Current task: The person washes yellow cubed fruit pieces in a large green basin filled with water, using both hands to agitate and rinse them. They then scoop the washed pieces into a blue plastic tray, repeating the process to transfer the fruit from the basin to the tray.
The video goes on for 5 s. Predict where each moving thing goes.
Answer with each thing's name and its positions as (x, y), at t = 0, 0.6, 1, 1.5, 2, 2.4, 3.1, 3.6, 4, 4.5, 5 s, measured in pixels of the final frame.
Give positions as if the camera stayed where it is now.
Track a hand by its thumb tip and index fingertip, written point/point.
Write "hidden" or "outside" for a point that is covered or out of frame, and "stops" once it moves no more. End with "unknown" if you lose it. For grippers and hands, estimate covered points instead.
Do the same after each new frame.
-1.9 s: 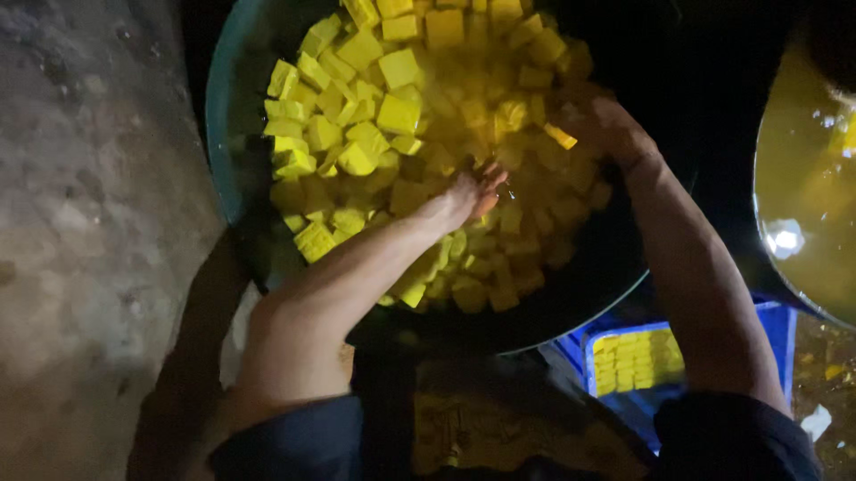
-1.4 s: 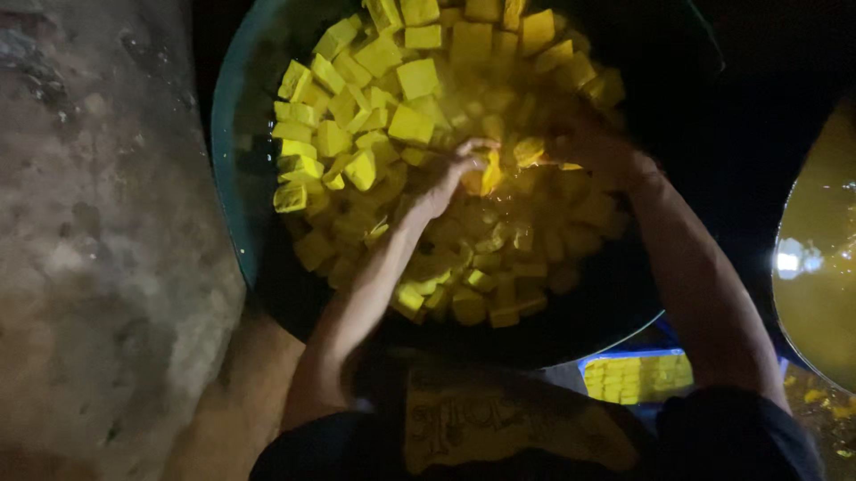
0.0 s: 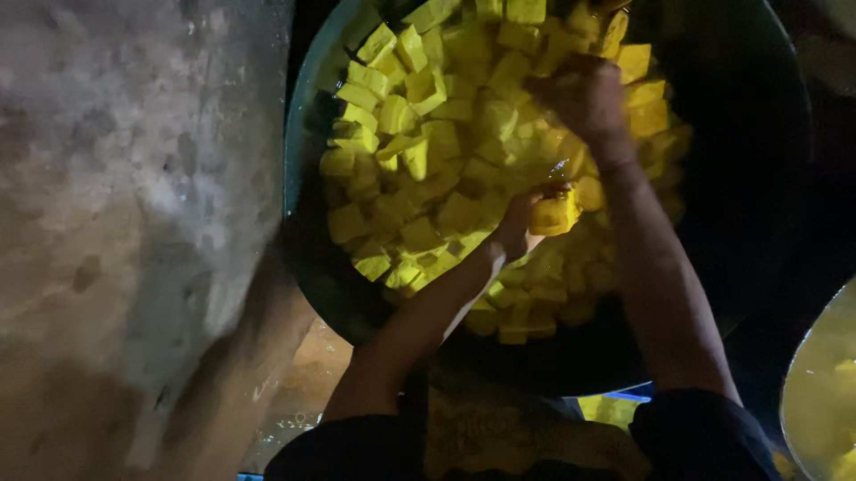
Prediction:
stack of yellow cubes: (554, 212) (545, 165) (589, 231) outside (534, 423) hidden hidden hidden hidden hidden hidden
stack of yellow cubes: hidden hidden hidden hidden hidden hidden (514, 268) (520, 214) (526, 164) (547, 191) (512, 174)
left hand: (551, 181)/(566, 190) (531, 142)/(546, 146) (587, 191)/(613, 188) (672, 466)/(655, 410) (604, 414)/(603, 379) (558, 308)/(568, 280) (509, 254)/(511, 253) (484, 165)/(485, 148) (530, 142)/(548, 133) (533, 149)/(558, 140) (486, 146)/(515, 142)
right hand: (511, 94)/(530, 60) (599, 169)/(579, 147) (597, 269)/(650, 224) outside/(654, 476) (544, 390)/(553, 411) (623, 406)/(635, 407) (551, 234)/(565, 225) (526, 136)/(550, 126) (599, 179)/(587, 171) (575, 194)/(579, 142) (550, 45)/(580, 61)

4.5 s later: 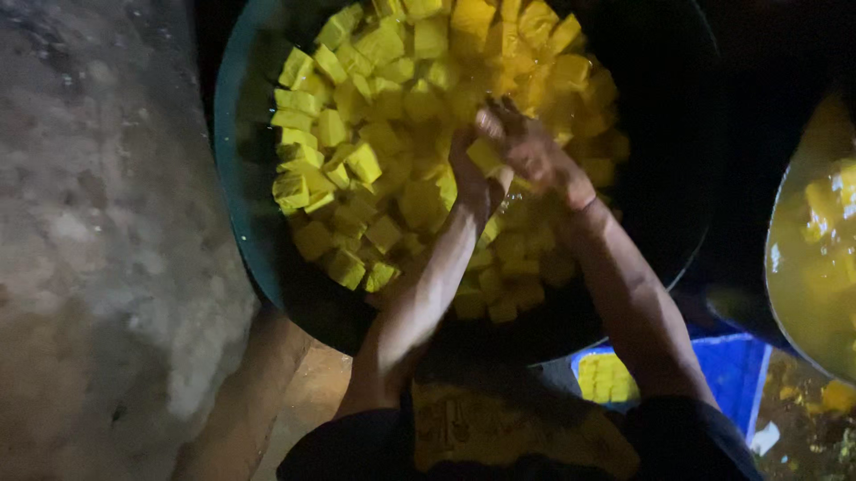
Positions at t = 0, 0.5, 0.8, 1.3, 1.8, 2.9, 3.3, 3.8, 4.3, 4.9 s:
stack of yellow cubes: (487, 155) (462, 153) (450, 152) (495, 149) (642, 313) (611, 357) hidden hidden hidden hidden
left hand: (470, 123)/(492, 109) (430, 133)/(457, 122) (413, 135)/(445, 124) (470, 114)/(491, 105) (638, 244)/(651, 244) (518, 232)/(521, 190) (454, 224)/(463, 204) (477, 204)/(485, 178) (428, 122)/(435, 89) (459, 106)/(473, 98)
right hand: (498, 145)/(487, 96) (449, 21)/(483, 29) (421, 39)/(436, 45) (535, 151)/(518, 139) (649, 372)/(678, 271) (602, 326)/(618, 340) (562, 223)/(568, 188) (513, 152)/(518, 134) (450, 91)/(447, 62) (495, 146)/(492, 112)

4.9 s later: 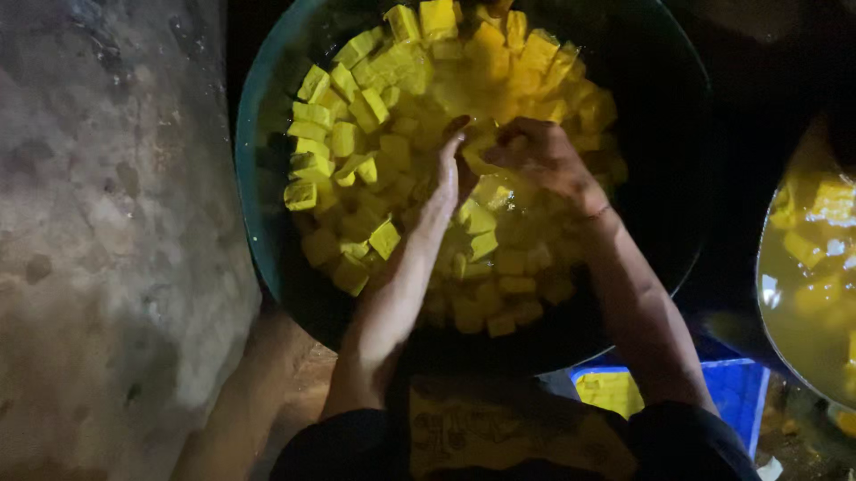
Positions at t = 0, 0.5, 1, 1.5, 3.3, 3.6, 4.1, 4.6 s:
stack of yellow cubes: (479, 155) (485, 158) (495, 188) (513, 180) hidden hidden hidden hidden
stack of yellow cubes: hidden hidden hidden hidden hidden hidden (487, 260) (474, 179)
left hand: (459, 126)/(473, 120) (460, 129)/(481, 117) (487, 157)/(504, 154) (480, 138)/(501, 125) (451, 245)/(473, 225) (480, 241)/(496, 223) (486, 262)/(494, 244) (465, 151)/(472, 154)
right hand: (490, 163)/(489, 132) (444, 48)/(462, 10) (404, 139)/(406, 115) (525, 194)/(512, 168) (539, 305)/(545, 283) (495, 267)/(502, 264) (514, 165)/(527, 153) (561, 118)/(535, 130)

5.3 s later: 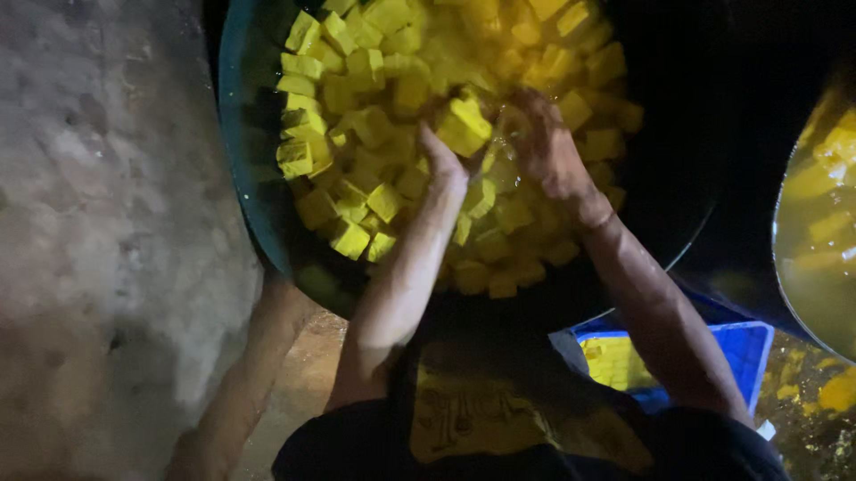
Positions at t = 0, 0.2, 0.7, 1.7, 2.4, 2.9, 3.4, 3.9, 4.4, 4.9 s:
stack of yellow cubes: (463, 126) (420, 80) (409, 91) (591, 210) (634, 339) hidden hidden hidden hidden hidden
stack of yellow cubes: hidden hidden hidden hidden hidden hidden hidden hidden (447, 134) (484, 116)
left hand: (434, 93)/(459, 82) (379, 63)/(403, 44) (366, 75)/(389, 49) (581, 147)/(612, 159) (690, 334)/(680, 296) (546, 201)/(531, 152) (461, 235)/(455, 213) (473, 146)/(491, 147) (457, 134)/(462, 114) (458, 90)/(466, 76)
right hand: (510, 153)/(505, 117) (499, 216)/(488, 197) (431, 122)/(430, 108) (588, 242)/(665, 159) (631, 327)/(630, 329) (617, 323)/(629, 323) (508, 243)/(504, 219) (481, 129)/(501, 119) (493, 84)/(497, 84) (498, 108)/(498, 91)

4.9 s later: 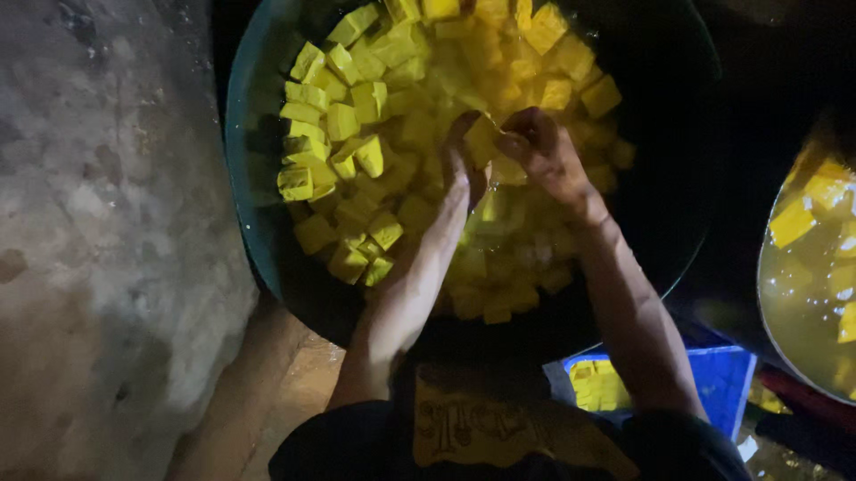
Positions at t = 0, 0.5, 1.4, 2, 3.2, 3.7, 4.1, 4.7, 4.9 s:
stack of yellow cubes: (487, 144) (470, 150) (464, 137) (543, 197) hidden hidden hidden hidden hidden
left hand: (461, 118)/(469, 105) (448, 125)/(462, 111) (433, 107)/(462, 95) (509, 150)/(538, 140) (574, 365)/(562, 334) (489, 241)/(497, 212) (427, 246)/(442, 233) (456, 185)/(455, 172) (465, 177)/(467, 165)
right hand: (501, 141)/(501, 123) (454, 38)/(457, 7) (504, 121)/(498, 112) (555, 223)/(574, 190) (598, 364)/(603, 375) (642, 354)/(652, 347) (505, 232)/(512, 211) (503, 131)/(514, 114) (475, 97)/(480, 74)

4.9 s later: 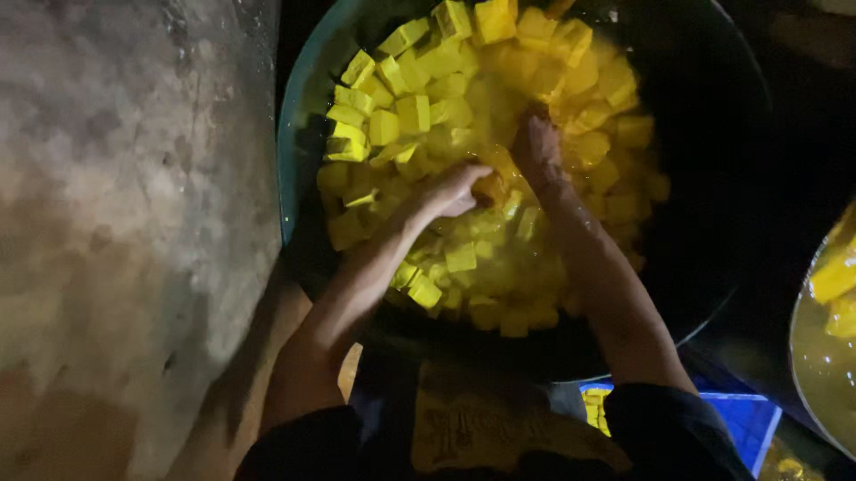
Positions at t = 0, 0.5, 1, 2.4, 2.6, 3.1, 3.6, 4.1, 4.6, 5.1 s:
stack of yellow cubes: (490, 188) (514, 169) (485, 143) (571, 199) (621, 245) (685, 456) hidden hidden hidden hidden
stack of yellow cubes: hidden hidden hidden hidden hidden hidden hidden hidden (498, 168) (496, 148)
left hand: (494, 189)/(497, 177) (494, 137)/(507, 127) (456, 111)/(484, 106) (552, 157)/(585, 145) (613, 204)/(651, 204) (769, 479)/(763, 449) (645, 345)/(647, 319) (454, 223)/(469, 211) (509, 165)/(509, 133) (502, 150)/(497, 113)
right hand: (514, 112)/(522, 90) (634, 218)/(570, 140) (530, 201)/(522, 173) (570, 220)/(599, 182) (605, 274)/(708, 216) (704, 478)/(698, 443) (616, 350)/(624, 353) (556, 294)/(560, 263) (524, 212)/(528, 189) (523, 68)/(546, 54)

